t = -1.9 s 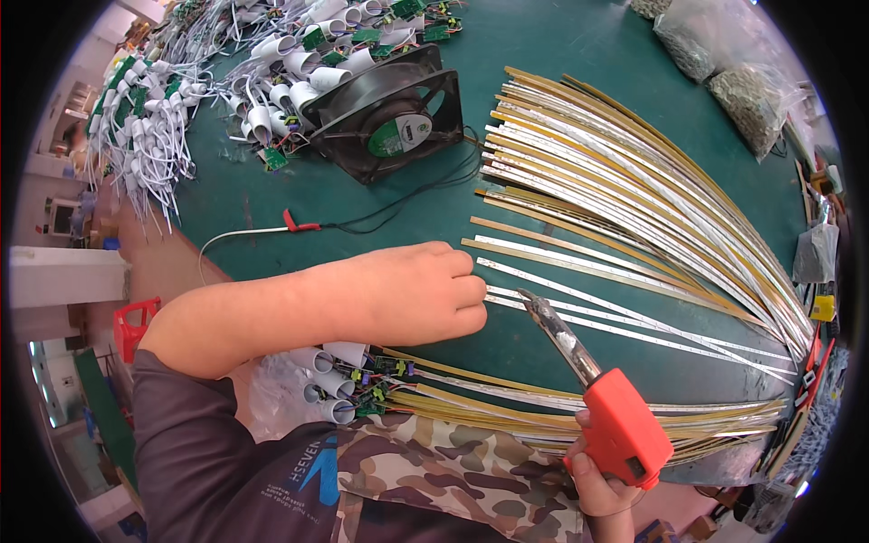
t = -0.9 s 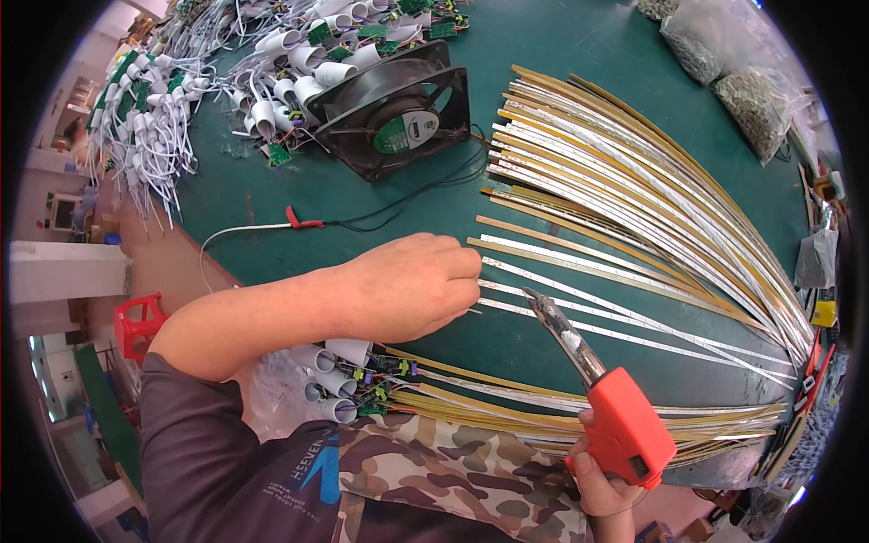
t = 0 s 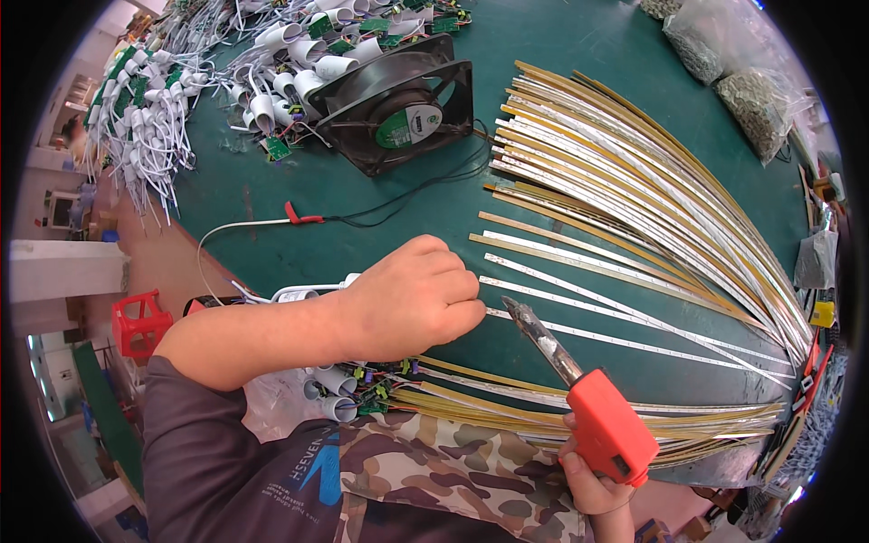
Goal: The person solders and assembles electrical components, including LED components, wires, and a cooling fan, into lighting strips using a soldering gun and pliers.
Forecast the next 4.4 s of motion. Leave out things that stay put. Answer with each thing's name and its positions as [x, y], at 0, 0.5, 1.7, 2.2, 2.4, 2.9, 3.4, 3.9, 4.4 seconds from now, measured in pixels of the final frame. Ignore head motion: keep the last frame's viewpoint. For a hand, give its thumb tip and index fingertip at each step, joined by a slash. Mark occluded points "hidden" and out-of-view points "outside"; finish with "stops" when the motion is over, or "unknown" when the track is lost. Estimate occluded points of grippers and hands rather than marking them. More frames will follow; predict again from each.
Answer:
red soldering gun: [597, 405] [589, 405] [603, 410] [610, 407] [610, 402] [670, 394] [673, 392] [673, 389] [652, 334]
white LED strip: [641, 346] [639, 345] [643, 348] [645, 349] [649, 346] [627, 396] stops
white socket with driver board and cable: [352, 281] [353, 280] [354, 279] [355, 278] [349, 276] [369, 318] stops
left hand: [452, 320]/[470, 309] [452, 323]/[470, 311] [452, 322]/[467, 311] [452, 322]/[470, 310] [463, 316]/[483, 306] [383, 262]/[402, 246] [261, 161]/[266, 150] [387, 294]/[389, 242] [537, 298]/[563, 320]
right hand: [567, 461]/[581, 416] [563, 465]/[566, 442] [568, 471]/[572, 452] [570, 467]/[593, 419] [571, 465]/[592, 417] [623, 445]/[640, 398] [616, 448]/[639, 396] [630, 447]/[662, 391] [561, 403]/[613, 341]

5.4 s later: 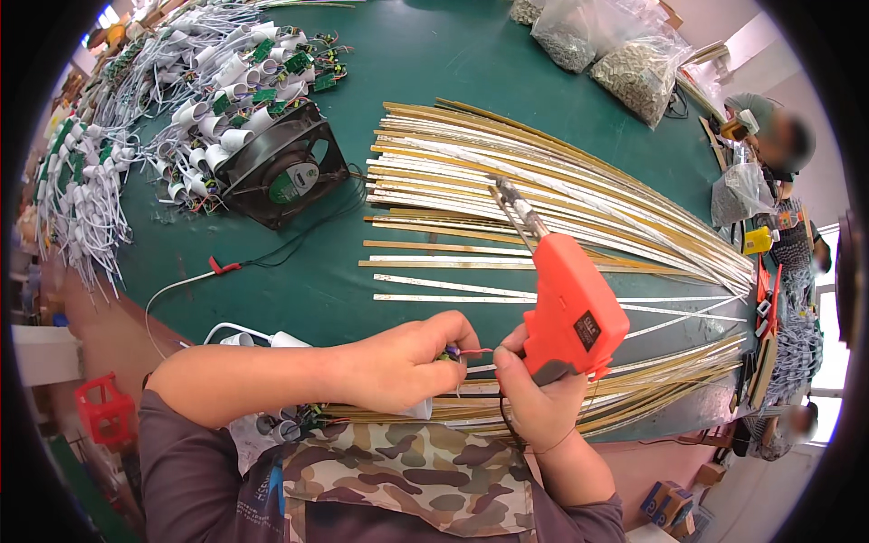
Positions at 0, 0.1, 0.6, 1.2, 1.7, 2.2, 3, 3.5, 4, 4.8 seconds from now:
red soldering gun: [568, 282] [580, 288] [549, 302] [589, 316] [565, 341] [551, 350] [503, 362] [495, 368] [498, 374] [498, 377]
white socket with driver board and cable: [420, 406] [417, 395] [427, 393] [249, 244] [342, 304] [275, 312] [277, 310] [276, 305] stops
left hand: [463, 373]/[466, 359] [460, 363]/[464, 352] [472, 344]/[477, 337] [313, 266]/[299, 260] [367, 321]/[361, 317] [373, 307]/[365, 305] [369, 307]/[362, 304] stops
right hand: [501, 356]/[510, 345] [500, 360]/[520, 332] [488, 367]/[506, 342] [518, 387]/[543, 343] [506, 408]/[519, 373] [501, 423]/[508, 385] [491, 433]/[487, 391] [483, 438]/[479, 401] [486, 446]/[485, 405] [485, 451]/[488, 407]

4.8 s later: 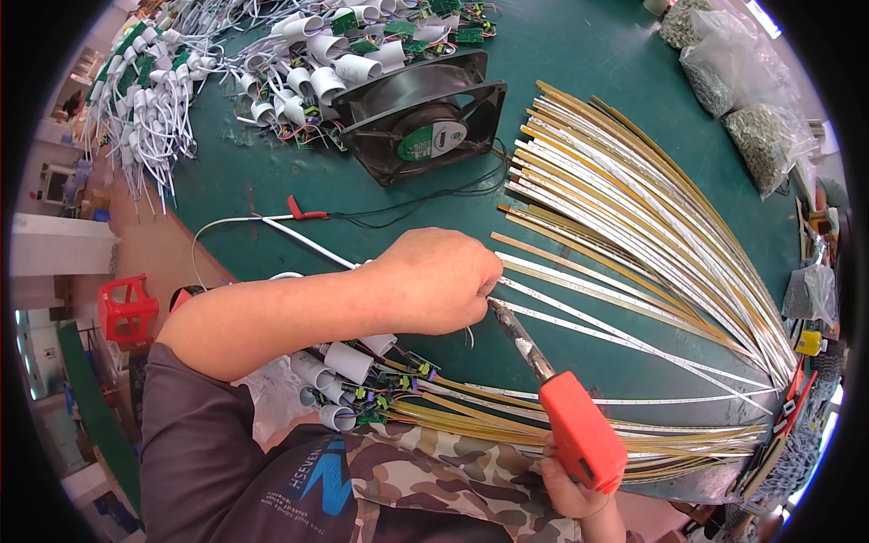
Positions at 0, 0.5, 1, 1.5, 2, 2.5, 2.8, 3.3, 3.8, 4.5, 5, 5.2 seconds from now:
red soldering gun: [570, 406] [614, 413] [603, 410] [604, 410] [603, 409] [602, 407] [601, 406] [601, 406] [598, 404] [591, 403] stops
white socket with driver board and cable: [364, 266] [363, 266] [352, 264] [343, 264] [357, 271] [366, 268] stops
left hand: [466, 300]/[461, 298] [465, 298]/[463, 297] [465, 299]/[459, 297] [450, 331]/[462, 317] [459, 326]/[460, 318] [461, 319]/[467, 311] [461, 322]/[469, 314] [464, 313]/[470, 306] [472, 307]/[478, 303] [481, 299]/[487, 292] [484, 302]/[493, 286] [484, 300]/[494, 286]
right hand: [531, 474]/[552, 433] [562, 474]/[581, 433] [551, 474]/[572, 428] [552, 469]/[563, 456] [556, 470]/[575, 440] [558, 466]/[578, 422] [557, 467]/[577, 423] [557, 466]/[578, 420] [555, 465]/[577, 418] stops

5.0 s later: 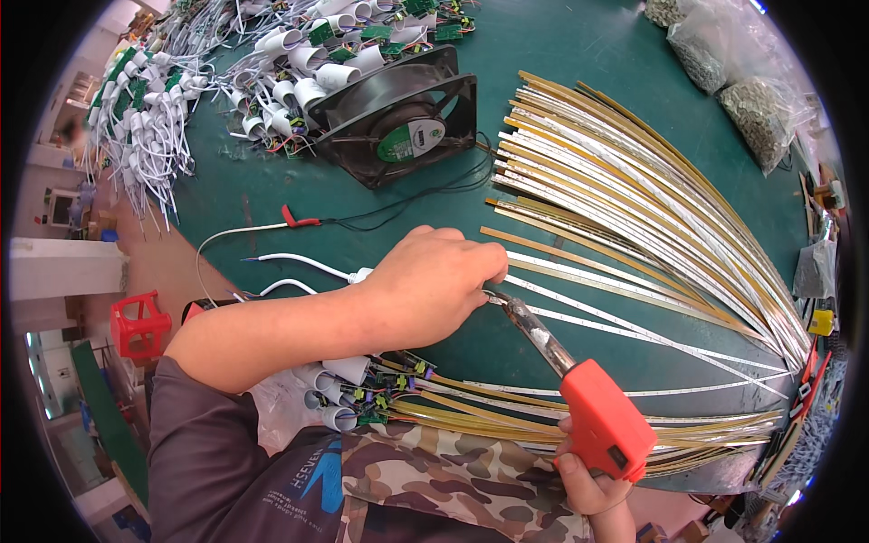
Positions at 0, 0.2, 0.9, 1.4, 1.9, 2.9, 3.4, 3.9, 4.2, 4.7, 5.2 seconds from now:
red soldering gun: [592, 395] [590, 394] [590, 392] [620, 398] [617, 398] [614, 400] [608, 402] [589, 402] [587, 402] [586, 403] [621, 410]
left hand: [479, 298]/[487, 281] [479, 296]/[488, 281] [477, 291]/[489, 282] [478, 290]/[492, 279] [477, 299]/[481, 289] [474, 312]/[479, 307] stops
right hand: [557, 464]/[579, 417] [556, 462]/[576, 416] [557, 461]/[574, 422] [575, 467]/[605, 412] [570, 469]/[598, 415] [568, 468]/[593, 417] [565, 469]/[591, 418] [555, 463]/[569, 426] [553, 464]/[562, 439] [552, 466]/[564, 435] [574, 473]/[592, 430]

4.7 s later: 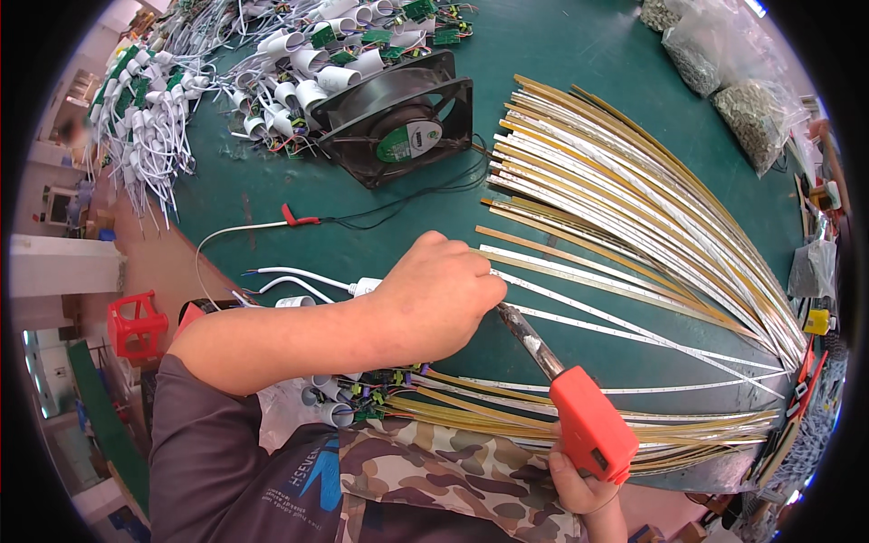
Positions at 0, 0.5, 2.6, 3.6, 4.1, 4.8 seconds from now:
red soldering gun: [581, 400] [615, 407] [614, 402] [584, 399] [619, 406] [629, 405]
white socket with driver board and cable: [367, 288] [363, 287] [364, 290] [338, 287] [330, 284] [329, 284]
left hand: [473, 306]/[477, 306] [482, 303]/[474, 306] [467, 308]/[469, 300] [476, 302]/[465, 300] stops
right hand: [547, 463]/[559, 432] [569, 469]/[587, 427] [569, 466]/[590, 418] [554, 460]/[575, 417] [563, 466]/[583, 427] [575, 469]/[603, 417]

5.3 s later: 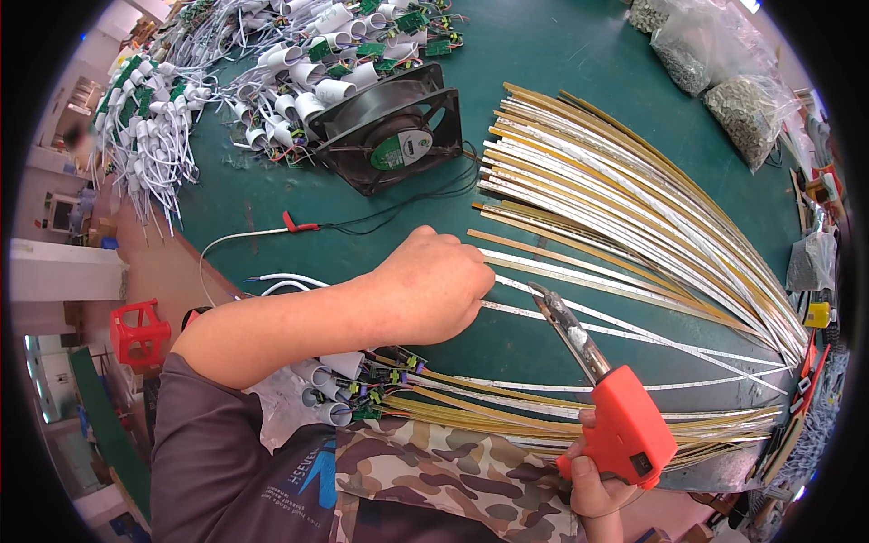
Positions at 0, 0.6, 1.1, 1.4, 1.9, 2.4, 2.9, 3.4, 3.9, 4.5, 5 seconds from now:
red soldering gun: [625, 402] [626, 402] [628, 402] [635, 403] [644, 405] [648, 395] [656, 394] [652, 387] [647, 385] [645, 390] [680, 368]
white LED strip: [635, 337] [637, 335] [639, 336] [639, 337] [604, 402] [589, 402] [589, 402] [589, 402] [589, 402] [589, 402] hidden
white LED strip: [635, 330] [635, 330] [635, 330] [635, 330] [635, 330] [643, 345] [631, 367] stops
white socket with driver board and cable: [326, 285] [325, 285] [327, 285] [327, 283] [342, 275] [340, 310] [340, 310] [340, 310] [340, 310] [340, 310] hidden
white socket with driver board and cable: hidden hidden hidden hidden hidden hidden hidden hidden [309, 134] [283, 124] [404, 300]
left hand: [468, 302]/[458, 300] [469, 301]/[458, 299] [468, 301]/[457, 299] [425, 308]/[441, 295] [415, 347]/[427, 328] [467, 295]/[461, 287] [337, 212]/[328, 212] [285, 146]/[304, 125] [304, 155]/[322, 129] [286, 132]/[284, 109] [424, 333]/[423, 315]
right hand: [571, 470]/[598, 415] [573, 470]/[600, 413] [574, 469]/[603, 413] [583, 463]/[606, 414] [585, 468]/[621, 412] [596, 457]/[619, 407] [601, 445]/[631, 402] [597, 440]/[632, 394] [598, 440]/[636, 395] [598, 443]/[638, 393] [635, 436]/[630, 392]

